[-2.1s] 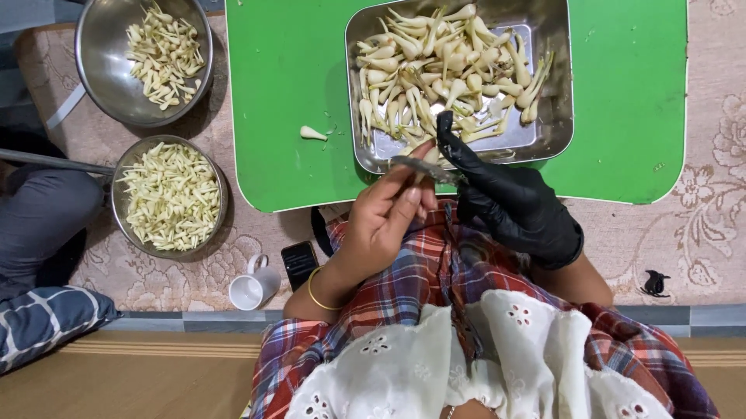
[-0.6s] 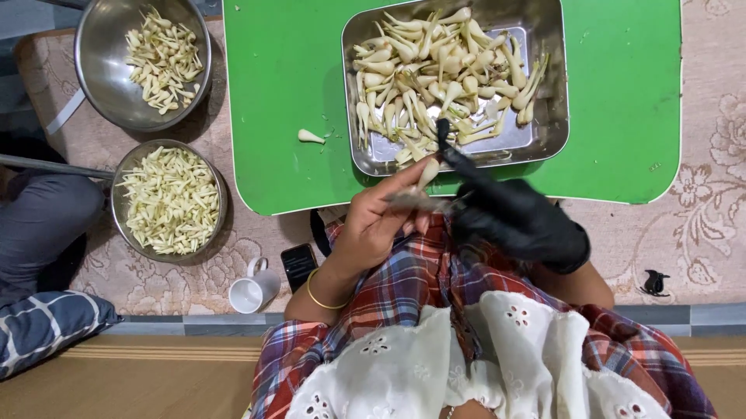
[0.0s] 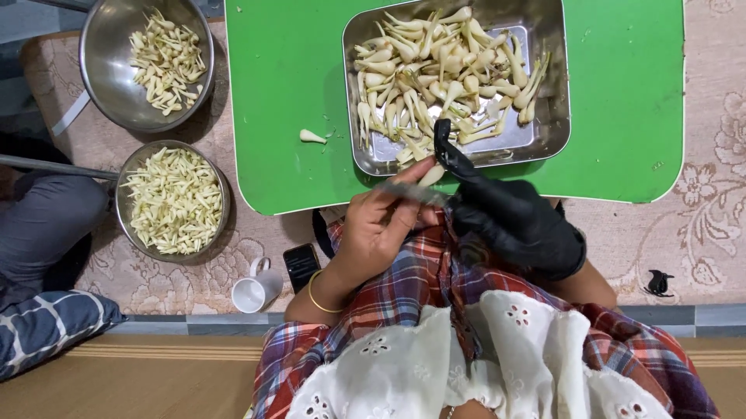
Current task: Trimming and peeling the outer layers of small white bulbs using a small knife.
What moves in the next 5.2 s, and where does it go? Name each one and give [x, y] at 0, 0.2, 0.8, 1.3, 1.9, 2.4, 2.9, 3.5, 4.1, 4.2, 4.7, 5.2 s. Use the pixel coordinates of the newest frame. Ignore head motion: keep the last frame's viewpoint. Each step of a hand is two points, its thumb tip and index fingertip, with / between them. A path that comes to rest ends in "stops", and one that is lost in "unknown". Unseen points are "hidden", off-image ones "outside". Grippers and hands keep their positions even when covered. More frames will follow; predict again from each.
small paring knife: [436, 198] [481, 160] [438, 205] [435, 209] [442, 207] [439, 206] [451, 200] [429, 201] [442, 174] [462, 171] [470, 168] [440, 178]
small white bulb with stem: [431, 177] [427, 171] [430, 175] [432, 184] [432, 180] [429, 181] [430, 182] [424, 183] [414, 181] stops
left hand: [415, 200]/[428, 164] [411, 192]/[423, 157] [414, 199]/[433, 166] [417, 203]/[435, 174] [413, 200]/[438, 170] [414, 205]/[435, 172] [415, 205]/[441, 174] [411, 202]/[430, 173] [398, 200]/[426, 169] [396, 197]/[427, 162] [401, 195]/[426, 158] [411, 193]/[425, 173]
right hand: [467, 216]/[450, 168] [496, 188]/[469, 150] [458, 226]/[446, 173] [452, 230]/[439, 185] [466, 226]/[451, 175] [462, 223]/[450, 174] [472, 218]/[456, 174] [454, 214]/[437, 170] [469, 196]/[445, 169] [476, 203]/[455, 160] [477, 198]/[456, 165] [466, 201]/[443, 168]

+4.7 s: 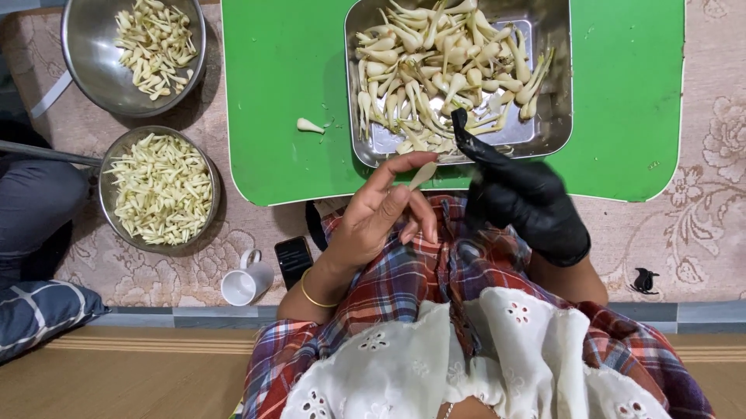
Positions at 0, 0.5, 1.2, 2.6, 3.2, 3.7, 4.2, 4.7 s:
small paring knife: [474, 164] [444, 173] [445, 195] [497, 85] [434, 191] [466, 148] [460, 159] [465, 160]
left hand: [406, 190]/[431, 152] [414, 188]/[429, 168] [416, 196]/[429, 170] [411, 192]/[430, 168] [420, 201]/[422, 174] [419, 195]/[424, 170] [413, 193]/[422, 170] [409, 190]/[415, 162]
right hand: [481, 194]/[460, 160] [470, 198]/[448, 163] [463, 213]/[444, 175] [506, 120]/[504, 114] [455, 204]/[443, 158] [482, 179]/[463, 147] [476, 185]/[452, 152] [481, 178]/[453, 148]

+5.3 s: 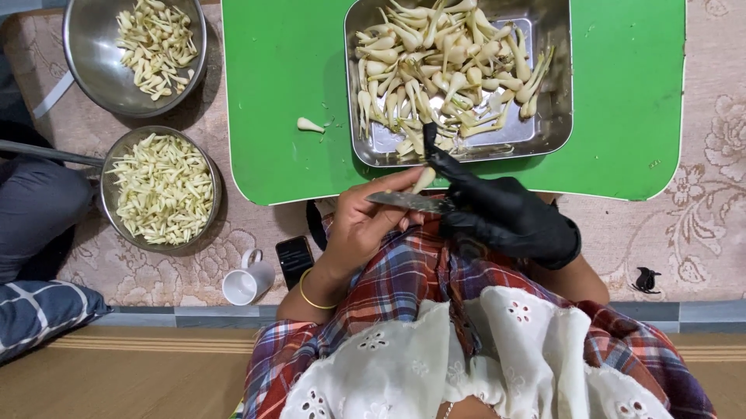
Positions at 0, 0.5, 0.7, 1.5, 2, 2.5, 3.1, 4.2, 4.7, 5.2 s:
small paring knife: [427, 205] [436, 200] [434, 198] [426, 211] [434, 204] [435, 196] [420, 194] [427, 204] [453, 172] [468, 159]
small white bulb with stem: [424, 179] [422, 179] [423, 181] [419, 182] [427, 185] [406, 180] [399, 168] [424, 184] stops
left hand: [408, 201]/[422, 172] [406, 191]/[427, 164] [401, 196]/[419, 171] [401, 197]/[423, 174] [405, 202]/[426, 174] [399, 186]/[404, 161] [399, 182]/[395, 140] [424, 205]/[424, 173] [422, 193]/[426, 169] [415, 191]/[425, 169]
right hand: [456, 229]/[440, 181] [461, 220]/[444, 170] [458, 215]/[441, 178] [448, 228]/[435, 180] [458, 224]/[445, 180] [452, 216]/[431, 184] [444, 218]/[417, 184] [446, 222]/[431, 170] [477, 189]/[454, 166] [477, 183]/[457, 146]

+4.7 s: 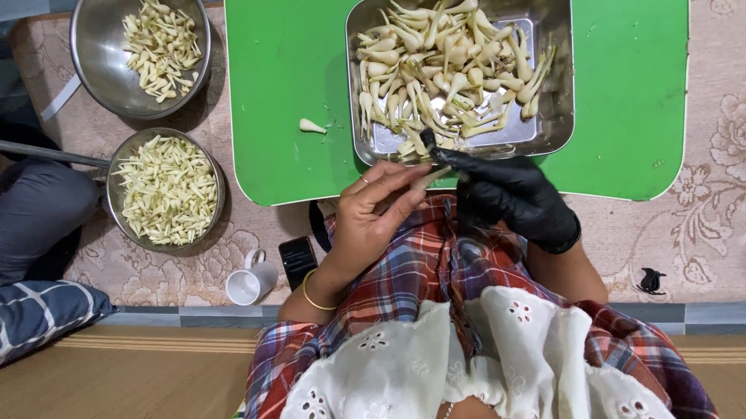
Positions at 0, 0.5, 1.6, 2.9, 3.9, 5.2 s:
small paring knife: [452, 171] [467, 158] [426, 199] [435, 195] [427, 201] [429, 197]
left hand: [421, 192]/[424, 168] [413, 190]/[423, 168] [404, 193]/[421, 169] [424, 208]/[429, 175] [408, 200]/[425, 175] [408, 195]/[421, 175]
right hand: [477, 188]/[453, 165] [476, 181]/[456, 145] [449, 214]/[437, 161] [453, 212]/[442, 165] [445, 223]/[439, 179] [448, 220]/[441, 173]

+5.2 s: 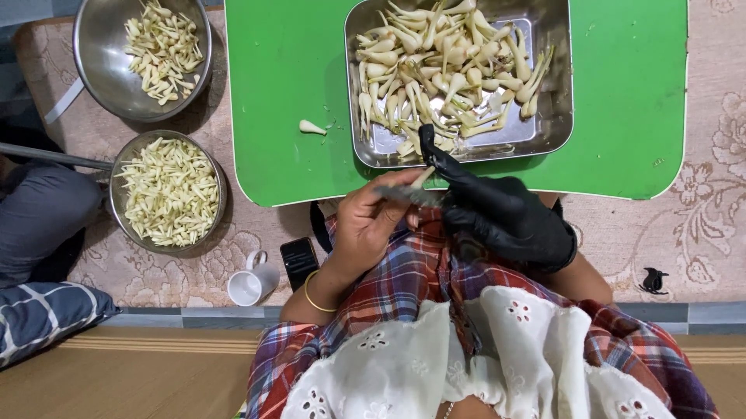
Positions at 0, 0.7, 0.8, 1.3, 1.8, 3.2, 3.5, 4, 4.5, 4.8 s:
small paring knife: [428, 198] [436, 192] [453, 172] [458, 158] [430, 196] [484, 163] [436, 194] [472, 166] [462, 172] [437, 190]
small white bulb with stem: [421, 179] [419, 196] [422, 197] [422, 188] [418, 180] [421, 183] [426, 181] [423, 184] [423, 186] [427, 181]
left hand: [407, 196]/[419, 176] [403, 195]/[430, 176] [406, 195]/[434, 173] [410, 200]/[426, 170] [415, 205]/[414, 178] [411, 194]/[419, 167] [416, 202]/[420, 174] stops
right hand: [446, 220]/[439, 174] [457, 207]/[442, 165] [473, 196]/[452, 165] [474, 186]/[453, 143] [442, 217]/[428, 172] [493, 196]/[476, 156] [462, 214]/[444, 177] [490, 186]/[466, 155] [477, 199]/[461, 166] [457, 211]/[443, 167]

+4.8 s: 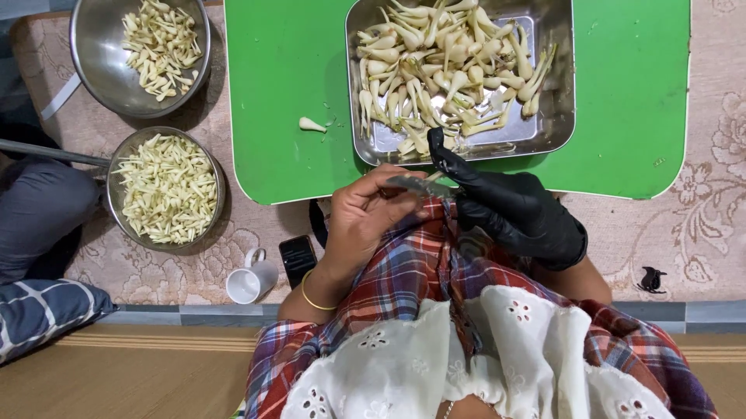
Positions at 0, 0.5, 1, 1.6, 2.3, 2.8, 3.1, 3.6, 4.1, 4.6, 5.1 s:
small paring knife: [438, 190] [428, 204] [436, 192] [450, 177] [431, 202] [442, 189] [428, 199] [447, 171] [391, 189] [357, 179] [347, 178]
small white bulb with stem: [428, 180] [424, 182] [426, 178] [425, 186] [426, 183] [421, 190] [425, 183] [415, 182] [343, 183] [337, 184] [336, 183]
left hand: [418, 199]/[420, 179] [420, 202]/[419, 167] [418, 201]/[423, 179] [421, 203]/[417, 177] [426, 211]/[418, 181] [424, 204]/[413, 179] [427, 206]/[414, 178] [420, 196]/[391, 157] [344, 190]/[340, 181] [334, 193]/[340, 180] [334, 195]/[340, 179]
right hand: [458, 211]/[444, 167] [485, 197]/[468, 154] [461, 209]/[448, 165] [462, 217]/[454, 174] [449, 222]/[441, 174] [466, 203]/[450, 168] [457, 208]/[446, 171] [455, 199]/[441, 162] [411, 223]/[396, 194] [396, 224]/[365, 173] [374, 235]/[371, 183]

